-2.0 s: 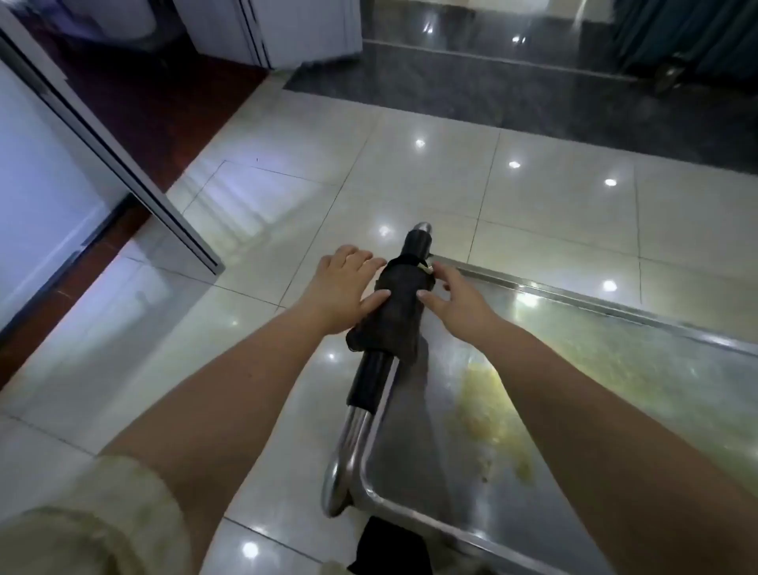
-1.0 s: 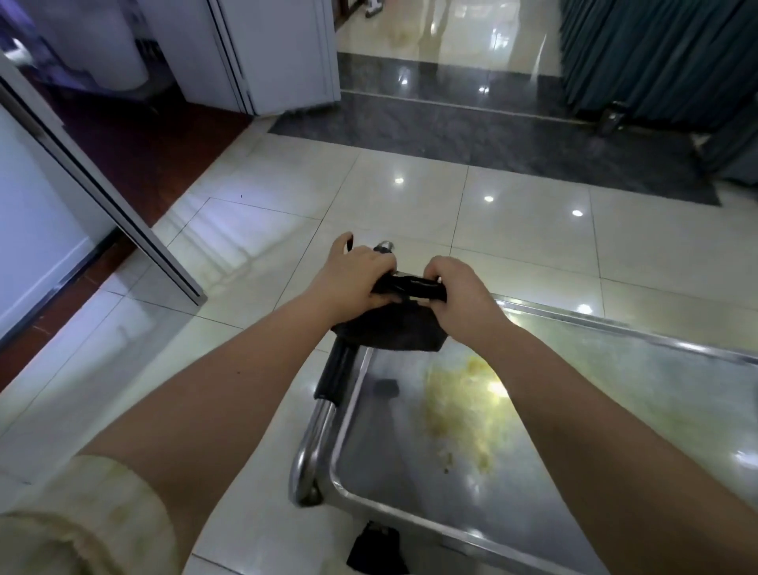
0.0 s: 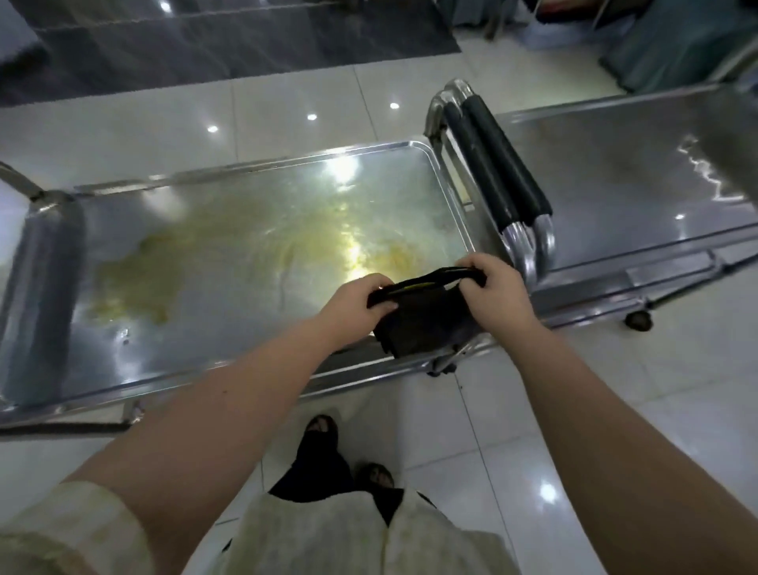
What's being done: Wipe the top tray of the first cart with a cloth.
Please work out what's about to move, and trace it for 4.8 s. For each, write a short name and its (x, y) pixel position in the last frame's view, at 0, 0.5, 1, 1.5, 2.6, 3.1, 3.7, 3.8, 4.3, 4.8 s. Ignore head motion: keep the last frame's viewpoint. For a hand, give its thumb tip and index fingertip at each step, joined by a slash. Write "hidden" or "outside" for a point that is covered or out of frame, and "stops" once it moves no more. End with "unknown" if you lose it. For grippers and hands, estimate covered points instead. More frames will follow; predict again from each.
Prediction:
dark grey cloth with yellow lining: (426, 314) (432, 294) (415, 261) (399, 240) (374, 230) (382, 261) (340, 169) (360, 163) (330, 177) (344, 209)
left hand: (392, 303)/(394, 294) (340, 262)/(340, 238) (321, 241)/(312, 213) (321, 242)/(314, 217) (308, 235)/(293, 214) (307, 236)/(294, 213) (303, 226)/(290, 205) (304, 225)/(291, 204) (306, 225)/(298, 212) (300, 229)/(288, 206)
right hand: (467, 279)/(453, 271) (413, 300)/(420, 268) (394, 270)/(402, 241) (371, 250)/(377, 224) (348, 234)/(350, 210) (356, 275)/(356, 248) (313, 175)/(318, 154) (335, 166)/(340, 145) (305, 184)/(306, 164) (319, 222)/(320, 196)

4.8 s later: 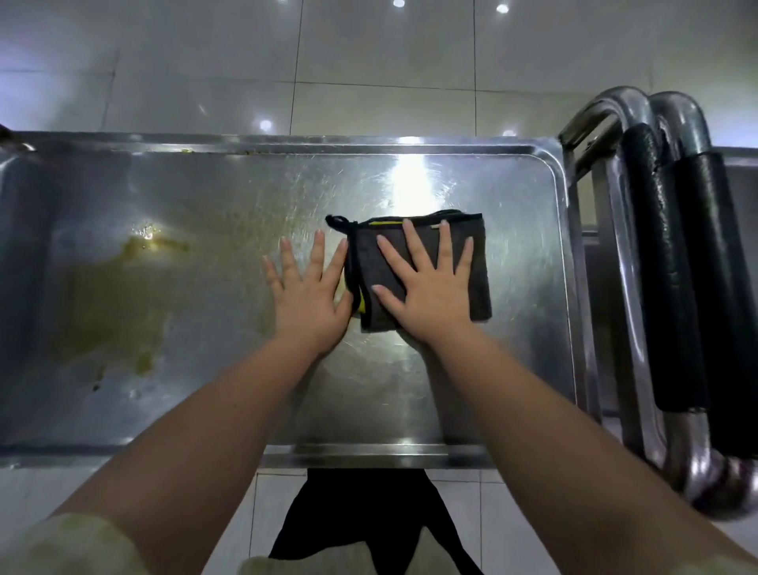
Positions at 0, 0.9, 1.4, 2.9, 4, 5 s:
dark grey cloth with yellow lining: (418, 270) (532, 339) (529, 386) (395, 209) (384, 393) (405, 206)
left hand: (348, 285)/(339, 241) (333, 291)/(335, 254) (339, 294)/(342, 258) (293, 266)/(294, 231) stops
right hand: (378, 285)/(387, 238) (494, 332)/(522, 293) (486, 388)/(509, 341) (358, 210)/(374, 171) (344, 412)/(355, 361) (363, 209)/(384, 168)

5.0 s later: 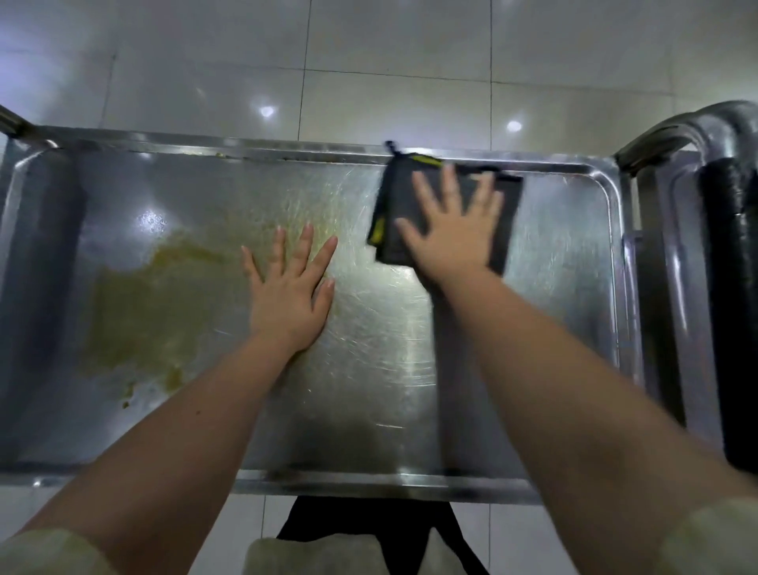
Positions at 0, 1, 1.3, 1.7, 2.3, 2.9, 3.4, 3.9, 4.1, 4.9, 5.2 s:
dark grey cloth with yellow lining: (447, 215) (573, 331) (407, 382) (481, 408) (532, 432) (579, 439) (340, 436) (329, 406) (315, 238) (281, 193) (339, 208)
left hand: (329, 277)/(328, 239) (330, 276)/(331, 237) (330, 276)/(333, 238) (328, 277)/(331, 238) (330, 278)/(332, 239) (328, 279)/(331, 240) (218, 366)/(212, 325) (157, 255)/(154, 213) (157, 255)/(153, 213) stops
right hand: (402, 218)/(424, 174) (532, 321)/(564, 285) (375, 403)/(379, 348) (436, 418)/(454, 362) (484, 441)/(504, 385) (535, 438)/(562, 388) (303, 460)/(306, 401) (293, 427)/(298, 372) (280, 244)/(295, 199) (233, 197)/(254, 154) (297, 216)/(320, 173)

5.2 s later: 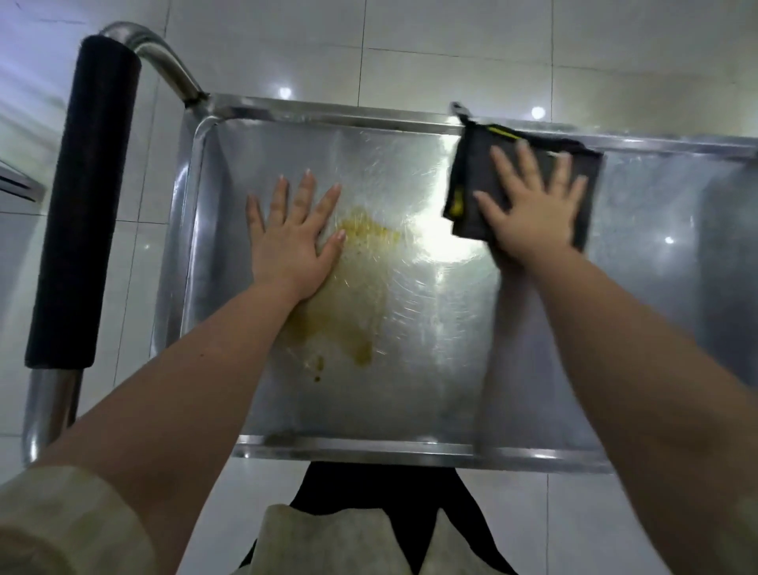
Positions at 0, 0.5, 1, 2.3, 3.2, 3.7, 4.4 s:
dark grey cloth with yellow lining: (522, 187) (396, 199) (432, 267) (421, 372) (327, 375) (321, 379) (321, 224)
left hand: (339, 228)/(330, 183) (329, 232)/(321, 186) (331, 229)/(325, 186) (334, 228)/(328, 184) (320, 232)/(320, 183) (363, 393)/(344, 345) (363, 248)/(358, 198)
right hand: (477, 195)/(497, 151) (346, 218)/(355, 172) (387, 272)/(407, 226) (377, 402)/(379, 346) (283, 406)/(281, 348) (399, 275)/(403, 236) (402, 273)/(407, 231)

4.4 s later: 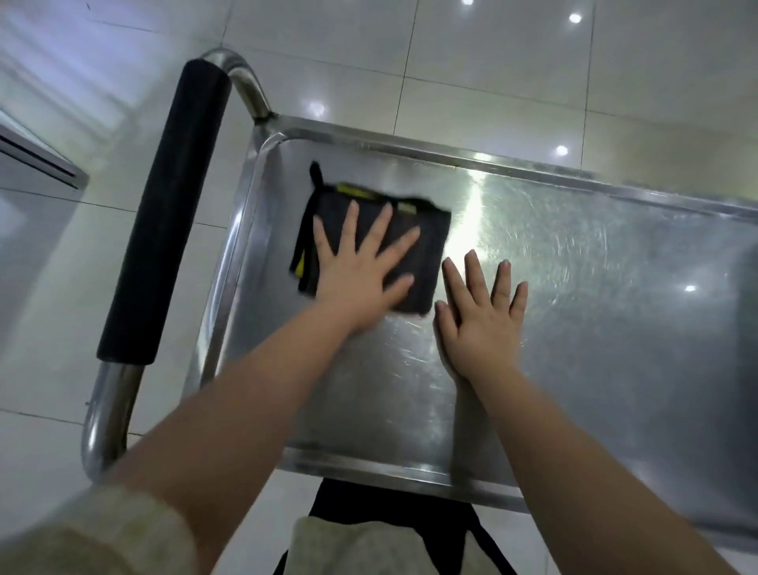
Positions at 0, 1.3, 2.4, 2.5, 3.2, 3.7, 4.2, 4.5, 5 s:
dark grey cloth with yellow lining: (372, 248) (373, 187) (273, 407) (297, 411) (323, 392) (276, 390) (536, 429) (421, 388) (605, 413)
left hand: (410, 274)/(410, 226) (414, 210)/(409, 167) (319, 436)/(304, 373) (349, 436)/(330, 372) (381, 417)/(359, 355) (331, 412)/(306, 350) (580, 489)/(575, 416) (468, 424)/(453, 357) (665, 468)/(655, 402)
right hand: (444, 302)/(452, 262) (442, 300)/(455, 261) (481, 344)/(489, 298) (498, 349)/(512, 303) (495, 344)/(509, 300) (536, 365)/(544, 318) (632, 396)/(651, 356) (629, 397)/(650, 355) (708, 391)/(727, 359)

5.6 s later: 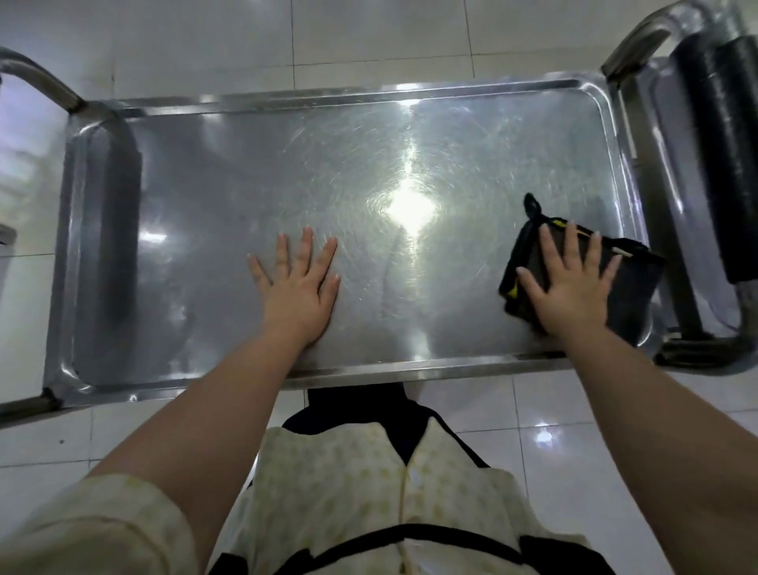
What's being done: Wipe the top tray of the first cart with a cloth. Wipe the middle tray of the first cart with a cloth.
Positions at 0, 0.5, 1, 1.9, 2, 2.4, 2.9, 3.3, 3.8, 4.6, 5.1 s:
dark grey cloth with yellow lining: (583, 282) (448, 308) (493, 296) (525, 174) (498, 143) (405, 290) (418, 123) (504, 155) (468, 238) (411, 269) (358, 370)
left hand: (333, 272)/(328, 237) (329, 270)/(327, 236) (329, 270)/(327, 236) (330, 212)/(324, 179) (328, 207)/(323, 175) (323, 203)/(321, 170) (325, 202)/(321, 170) (332, 203)/(330, 172) (337, 214)/(335, 183) (395, 327)/(397, 307) (307, 359)/(315, 339)
right hand: (520, 266)/(542, 230) (393, 334)/(394, 284) (443, 296)/(467, 251) (480, 175)/(499, 140) (451, 138)/(476, 107) (359, 307)/(372, 261) (375, 122)/(397, 89) (462, 149)/(487, 117) (425, 235)/(451, 196) (460, 290)/(453, 283) (415, 347)/(401, 336)

